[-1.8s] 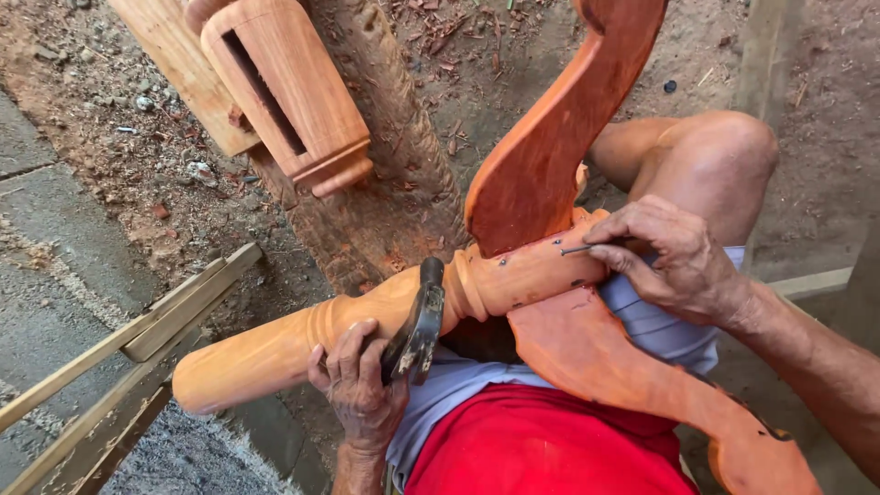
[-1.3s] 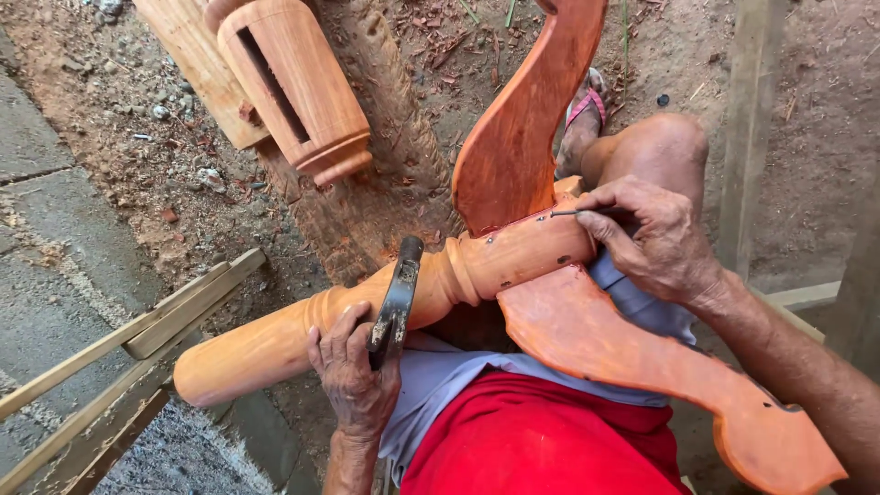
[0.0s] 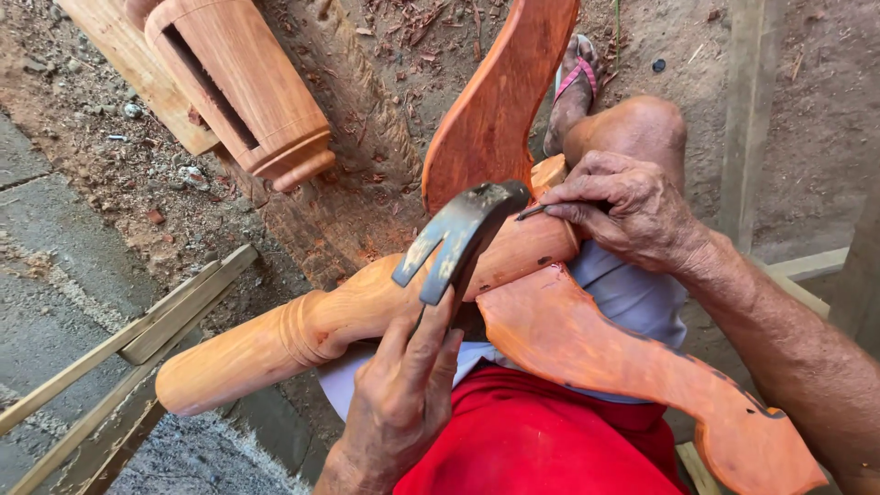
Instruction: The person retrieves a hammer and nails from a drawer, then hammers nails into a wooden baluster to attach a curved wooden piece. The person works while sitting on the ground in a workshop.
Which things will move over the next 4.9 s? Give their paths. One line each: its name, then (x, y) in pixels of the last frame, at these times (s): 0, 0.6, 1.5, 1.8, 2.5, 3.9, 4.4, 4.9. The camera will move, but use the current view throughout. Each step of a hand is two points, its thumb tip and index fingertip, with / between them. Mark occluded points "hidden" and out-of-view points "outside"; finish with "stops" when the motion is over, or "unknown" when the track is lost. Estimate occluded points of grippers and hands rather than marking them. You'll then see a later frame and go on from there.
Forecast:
claw hammer with black handle: (451, 264) (477, 254) (481, 244) (433, 251) (483, 238) (383, 285) (395, 290) (398, 287)
thin metal nail punch: (542, 208) (556, 209) (554, 210) (550, 210) (555, 215) (586, 187) (503, 235) (495, 238)
left hand: (453, 337)/(443, 287) (466, 330)/(477, 267) (464, 324)/(465, 264) (435, 354)/(409, 292) (467, 326)/(470, 263) (401, 364)/(369, 312) (406, 366)/(381, 315) (407, 359)/(387, 309)
right hand: (559, 214)/(547, 198) (560, 219)/(548, 202) (560, 221)/(550, 206) (566, 219)/(556, 203) (565, 225)/(551, 208) (582, 208)/(573, 198) (520, 241)/(515, 226) (511, 243)/(500, 231)

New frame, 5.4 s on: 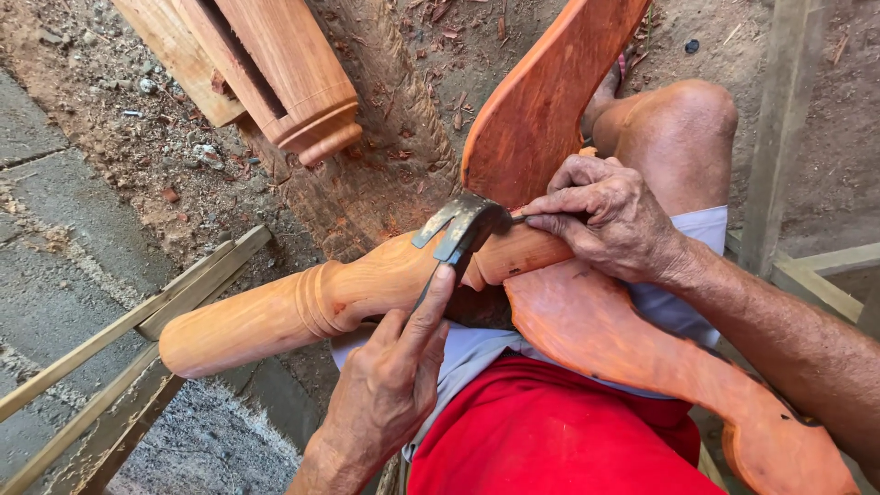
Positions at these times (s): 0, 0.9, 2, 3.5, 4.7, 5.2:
claw hammer with black handle: (457, 247) (458, 252) (411, 255) (356, 286) (360, 277) (366, 275)
thin metal nail punch: (531, 216) (539, 222) (522, 221) (512, 222) (650, 113) (630, 109)
turned wooden pedestal with curved legs: (487, 257) (487, 257) (487, 257) (490, 250) (490, 248) (489, 232)
left hand: (442, 335)/(444, 269) (446, 336)/(445, 270) (414, 346)/(395, 281) (389, 311)/(356, 288) (393, 303)/(358, 292) (397, 300)/(364, 304)
right hand: (537, 226)/(526, 213) (540, 223)/(529, 211) (538, 226)/(532, 210) (530, 239)/(512, 215) (652, 121)/(661, 110) (626, 126)/(637, 102)

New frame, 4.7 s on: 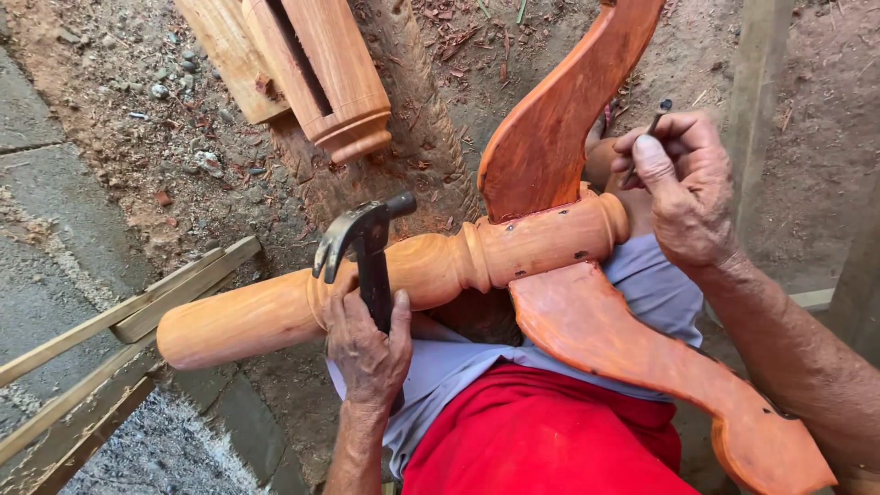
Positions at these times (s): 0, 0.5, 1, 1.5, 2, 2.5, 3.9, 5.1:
claw hammer with black handle: (373, 268) (376, 270) (374, 260) (379, 251) (362, 209) (365, 193) (381, 170) (379, 203)
thin metal nail punch: (649, 135) (639, 125) (672, 154) (690, 362) hidden hidden (654, 300) (607, 267)
turned wooden pedestal with curved legs: (492, 254) (490, 242) (487, 244) (487, 248) (486, 204) (486, 179) (488, 208) (491, 246)
left hand: (403, 296)/(369, 283) (404, 295)/(370, 298) (402, 295)/(365, 285) (402, 289)/(368, 270) (387, 249)/(355, 237) (392, 231)/(362, 224) (391, 215)/(358, 199) (396, 247)/(366, 229)
right hand: (651, 140)/(657, 133) (635, 139)/(644, 120) (678, 159)/(682, 158) (712, 382)/(720, 363) outside/(874, 302) (575, 127)/(560, 113) (655, 312)/(662, 300) (601, 277)/(604, 261)

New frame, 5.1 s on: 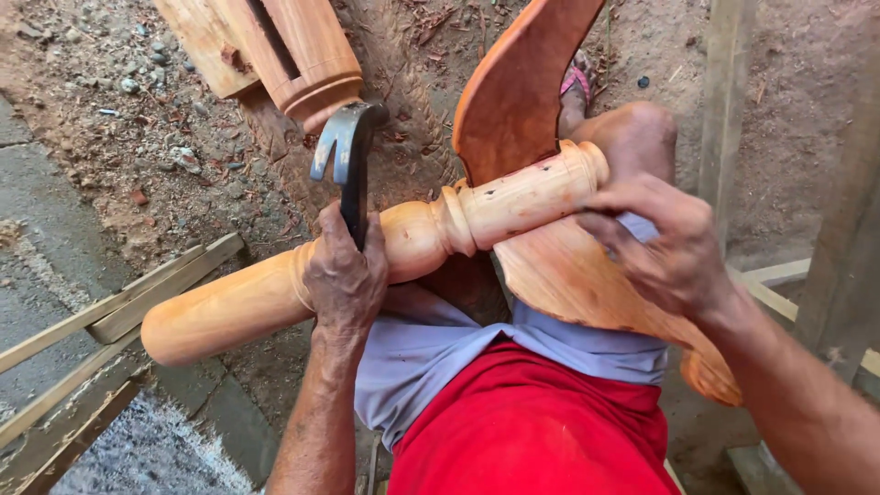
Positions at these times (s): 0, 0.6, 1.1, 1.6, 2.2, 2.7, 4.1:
claw hammer with black handle: (352, 172) (332, 219) (377, 232) (421, 212) (446, 195) (435, 188) (449, 181)
thin metal nail punch: (591, 209) (501, 166) (498, 168) (503, 165) (508, 166) (510, 164) (502, 167)
left hand: (374, 217)/(340, 200) (369, 264)/(325, 229) (400, 289)/(367, 242) (428, 283)/(415, 236) (440, 268)/(438, 209) (439, 264)/(432, 217) (440, 255)/(436, 197)
right hand: (586, 222)/(587, 203) (538, 173)/(511, 159) (521, 173)/(512, 156) (520, 173)/(506, 156) (519, 172)/(507, 157) (522, 168)/(514, 153) (525, 168)/(508, 157)

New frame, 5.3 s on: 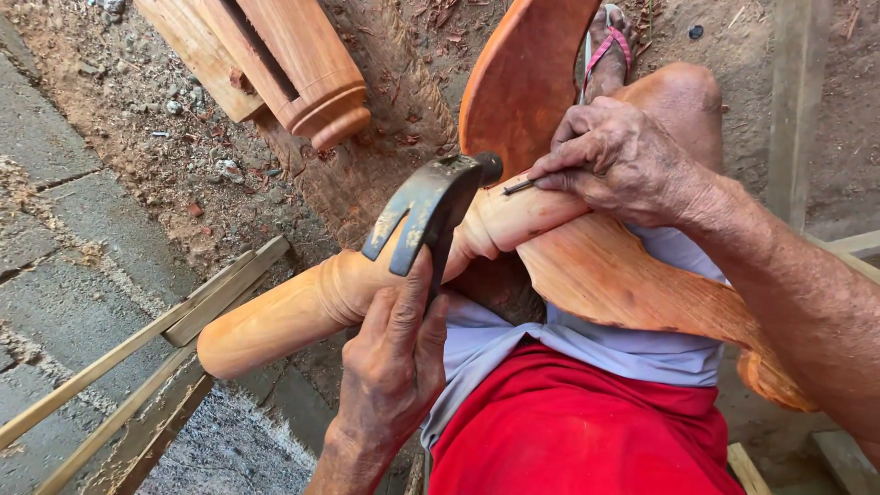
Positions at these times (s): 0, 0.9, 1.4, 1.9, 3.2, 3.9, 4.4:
claw hammer with black handle: (429, 227) (423, 237) (385, 245) (457, 229) (539, 181) (572, 178) (531, 180)
thin metal nail punch: (525, 184) (526, 183) (550, 156) (590, 163) (600, 156) (595, 161) (591, 165)
left hand: (441, 301)/(425, 253) (444, 315)/(421, 258) (412, 323)/(360, 274) (461, 305)/(448, 253) (507, 271)/(534, 204) (538, 274)/(576, 217) (507, 274)/(522, 212)
right hand: (552, 184)/(537, 171) (556, 184)/(536, 173) (573, 164)/(565, 145) (615, 170)/(610, 147) (607, 164)/(601, 149) (616, 163)/(617, 148) (614, 169)/(602, 153)

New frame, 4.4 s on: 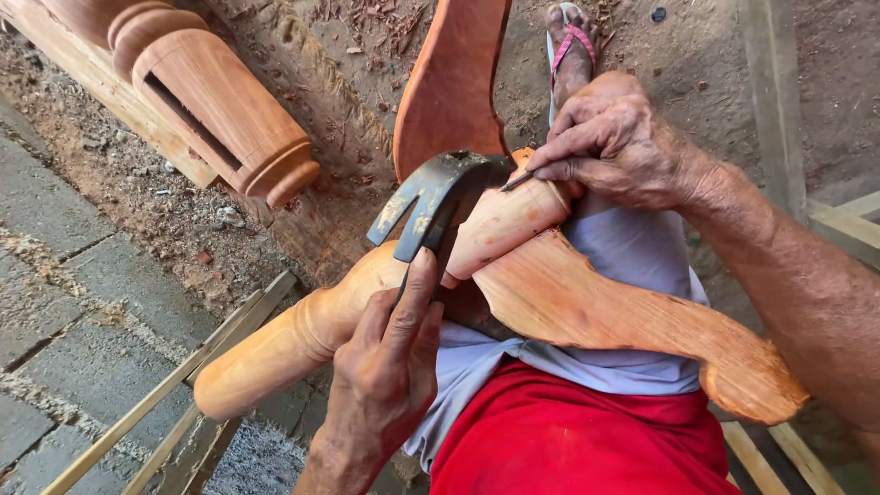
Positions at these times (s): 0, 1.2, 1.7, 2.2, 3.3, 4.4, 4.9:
claw hammer with black handle: (435, 220) (461, 204) (450, 213) (441, 220) (440, 234) (456, 230) (429, 241)
left hand: (432, 309)/(421, 256) (443, 302)/(449, 236) (441, 309)/(436, 256) (436, 317)/(428, 256) (438, 331)/(434, 278) (446, 329)/(457, 265) (437, 346)/(424, 297)

